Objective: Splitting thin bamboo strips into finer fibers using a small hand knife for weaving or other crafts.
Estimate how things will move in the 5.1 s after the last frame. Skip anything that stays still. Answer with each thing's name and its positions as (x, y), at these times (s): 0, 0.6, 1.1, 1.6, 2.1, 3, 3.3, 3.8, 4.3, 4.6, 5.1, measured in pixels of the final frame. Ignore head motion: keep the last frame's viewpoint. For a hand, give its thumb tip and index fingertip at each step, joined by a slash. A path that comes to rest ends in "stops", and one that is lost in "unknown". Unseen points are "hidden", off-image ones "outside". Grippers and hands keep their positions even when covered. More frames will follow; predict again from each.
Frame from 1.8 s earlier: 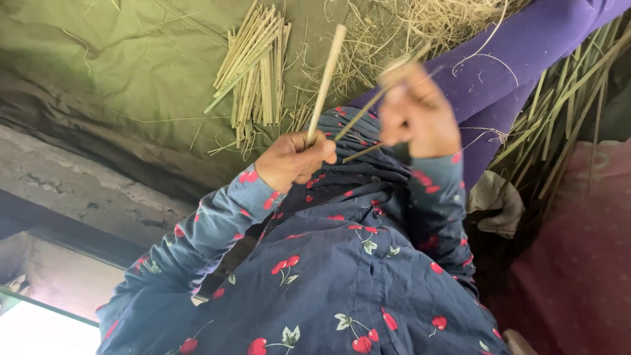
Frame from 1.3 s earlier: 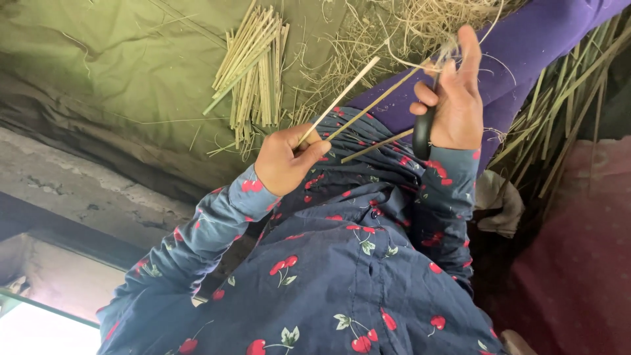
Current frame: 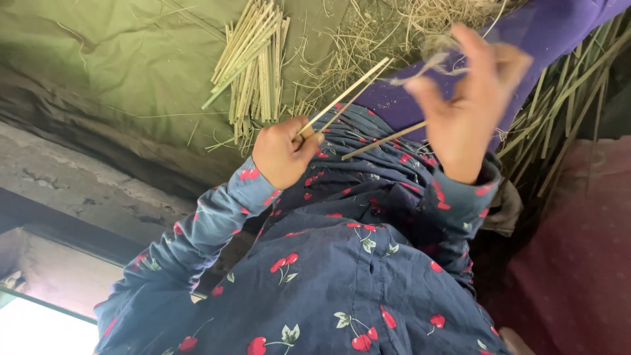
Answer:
small black-handled knife: hidden (449, 91) (413, 95) (443, 113) (353, 161) (352, 124) (334, 130) (397, 99) (454, 97) (352, 119) (462, 91)
thin bamboo strip: (353, 100) (361, 80) (325, 57) (371, 102) (299, 110) (346, 47) (362, 74) (376, 96) (372, 93) (362, 80) (381, 104)
wider flat bamboo strip: (343, 97) (334, 88) (300, 77) (327, 82) (263, 63) (284, 66) (311, 79) (343, 109) (321, 93) (309, 74) (330, 98)
left hand: (316, 140)/(306, 149) (316, 134)/(305, 143) (302, 117)/(312, 131) (313, 127)/(317, 134) (302, 106)/(300, 99) (314, 121)/(314, 122) (324, 135)/(320, 137) (330, 141)/(334, 137) (318, 146)/(322, 145) (315, 130)/(321, 132) (322, 152)/(328, 149)
right hand: (398, 73)/(461, 27) (412, 80)/(482, 23) (384, 92)/(445, 34) (430, 80)/(428, 83) (324, 166)/(322, 154) (356, 110)/(349, 107) (333, 133)/(324, 116) (390, 97)/(387, 75) (483, 59)/(480, 46) (345, 117)/(335, 98) (479, 62)/(485, 48)

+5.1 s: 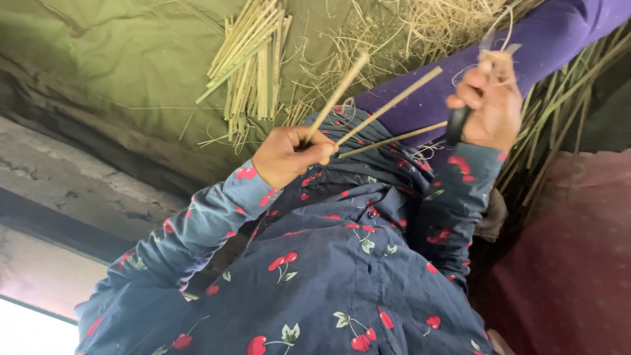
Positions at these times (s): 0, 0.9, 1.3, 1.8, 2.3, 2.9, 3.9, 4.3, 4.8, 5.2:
small black-handled knife: (465, 99) (457, 109) (349, 135) (461, 119) (428, 127) (375, 115) (337, 120) (334, 119) stops
thin bamboo strip: (387, 106) (396, 109) (386, 88) (402, 116) (359, 125) (334, 123) (334, 109) (334, 103) stops
wider flat bamboo strip: (336, 98) (337, 98) (322, 79) (351, 113) (307, 70) (319, 71) (298, 68) (317, 76) (320, 94) (320, 101)
left hand: (325, 152)/(331, 149) (335, 152)/(336, 154) (330, 138)/(332, 142) (334, 159)/(341, 157) (317, 124)/(329, 142) (324, 125)/(324, 132) (320, 117)/(323, 111) (319, 117)/(328, 112) (326, 115)/(328, 102) (321, 117)/(326, 112)
right hand: (483, 71)/(490, 59) (466, 75)/(468, 55) (352, 137)/(344, 121) (485, 76)/(480, 72) (419, 92)/(421, 86) (350, 112)/(343, 109) (340, 126)/(335, 95) (336, 127)/(337, 89) (328, 129)/(332, 85) (331, 127)/(332, 86)

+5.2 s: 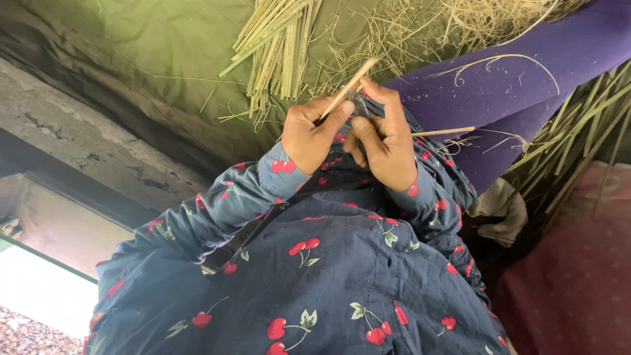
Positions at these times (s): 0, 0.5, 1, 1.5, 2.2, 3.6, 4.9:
small black-handled knife: (360, 108) (357, 107) (361, 106) (362, 106) (399, 100) (407, 123) (398, 98)
wider flat bamboo strip: (348, 88) (334, 73) (340, 78) (331, 72) (339, 64) (429, 83) (418, 72)
left hand: (348, 105)/(352, 100) (349, 111)/(360, 88) (349, 107)/(348, 97) (354, 107)/(350, 98) (320, 103)/(333, 101) (361, 128)/(360, 121) (354, 125)/(356, 122)
right hand: (358, 117)/(364, 73) (354, 124)/(364, 77) (356, 116)/(359, 78) (358, 116)/(355, 84) (381, 109)/(401, 63) (414, 114)/(392, 96) (400, 106)/(395, 82)

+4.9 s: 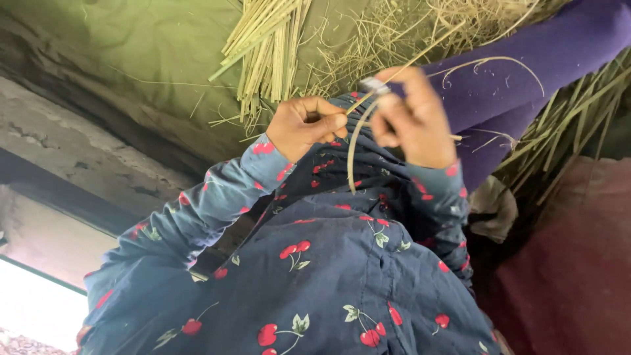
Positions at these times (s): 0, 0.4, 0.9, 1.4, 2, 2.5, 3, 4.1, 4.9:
small black-handled knife: (383, 95) (365, 102) (516, 73) (346, 116) (436, 113) (408, 89) (350, 119) (370, 116) (456, 97)
wider flat bamboo strip: (402, 69) (402, 66) (394, 76) (398, 58) (405, 92) (375, 53) (399, 73) (406, 76) (414, 102)
left hand: (340, 124)/(342, 120) (341, 119)/(340, 116) (334, 121)/(335, 119) (337, 114)/(335, 122) (344, 134)/(348, 138) (326, 104)/(335, 110) (338, 120)/(336, 133) (338, 127)/(345, 131) (348, 142)/(350, 146)
right hand: (385, 103)/(379, 79) (369, 104)/(362, 86) (528, 51)/(536, 35) (354, 119)/(344, 100) (476, 54)/(451, 58) (408, 87)/(400, 48) (355, 122)/(351, 104) (376, 127)/(366, 105) (462, 81)/(465, 72)

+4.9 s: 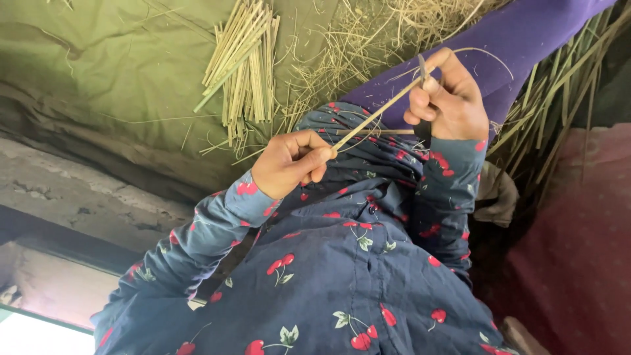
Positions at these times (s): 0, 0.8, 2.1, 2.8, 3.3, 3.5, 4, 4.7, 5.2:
small black-handled knife: (424, 97) (324, 132) (342, 113) (324, 137) (440, 116) (342, 123) (378, 97) (342, 124) (427, 124)
wider flat bamboo strip: (383, 108) (365, 81) (364, 88) (360, 84) (359, 84) (364, 83) (368, 99) (364, 96) (366, 102)
left hand: (326, 155)/(330, 159) (312, 137)/(314, 145) (317, 140)/(317, 141) (306, 140)/(310, 143) (308, 139)/(315, 144) (310, 135)/(309, 140) (319, 144)/(315, 151) (316, 138)/(318, 149) (312, 145)/(316, 151)
right hand: (427, 80)/(427, 71) (332, 138)/(318, 120) (348, 120)/(338, 101) (331, 143)/(323, 130) (448, 83)/(444, 61) (350, 131)/(336, 114) (380, 96)/(375, 84) (347, 127)/(337, 112) (432, 91)/(428, 73)

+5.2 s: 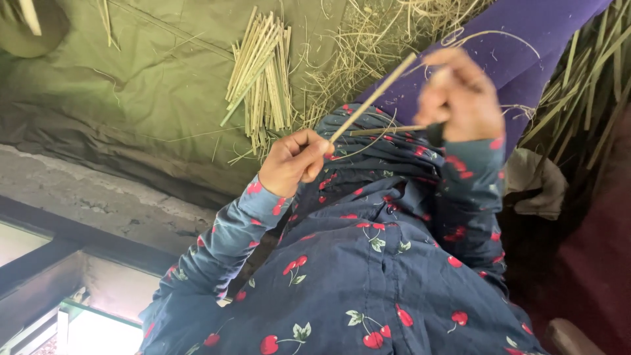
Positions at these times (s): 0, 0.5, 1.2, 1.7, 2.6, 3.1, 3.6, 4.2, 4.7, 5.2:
small black-handled knife: (438, 113) (347, 121) (348, 134) (434, 117) (393, 124) (361, 121) (343, 137) (373, 128) (417, 123) (338, 138)
wider flat bamboo strip: (372, 99) (373, 88) (372, 91) (391, 116) (381, 89) (343, 70) (370, 85) (361, 144) (341, 149) (350, 121)
left hand: (322, 146)/(327, 152) (326, 144)/(323, 151) (327, 140)/(329, 153) (336, 156)/(338, 166) (331, 136)/(350, 139) (327, 139)/(327, 121) (336, 148)/(337, 148) (345, 156)/(353, 162) (333, 155)/(341, 159) (337, 150)/(338, 156)
right hand: (440, 78)/(431, 60) (353, 130)/(349, 114) (353, 141)/(341, 124) (433, 88)/(430, 73) (372, 110)/(370, 104) (362, 108)/(348, 117) (349, 138)/(337, 129) (380, 126)/(371, 114) (416, 90)/(403, 67) (346, 139)/(334, 129)

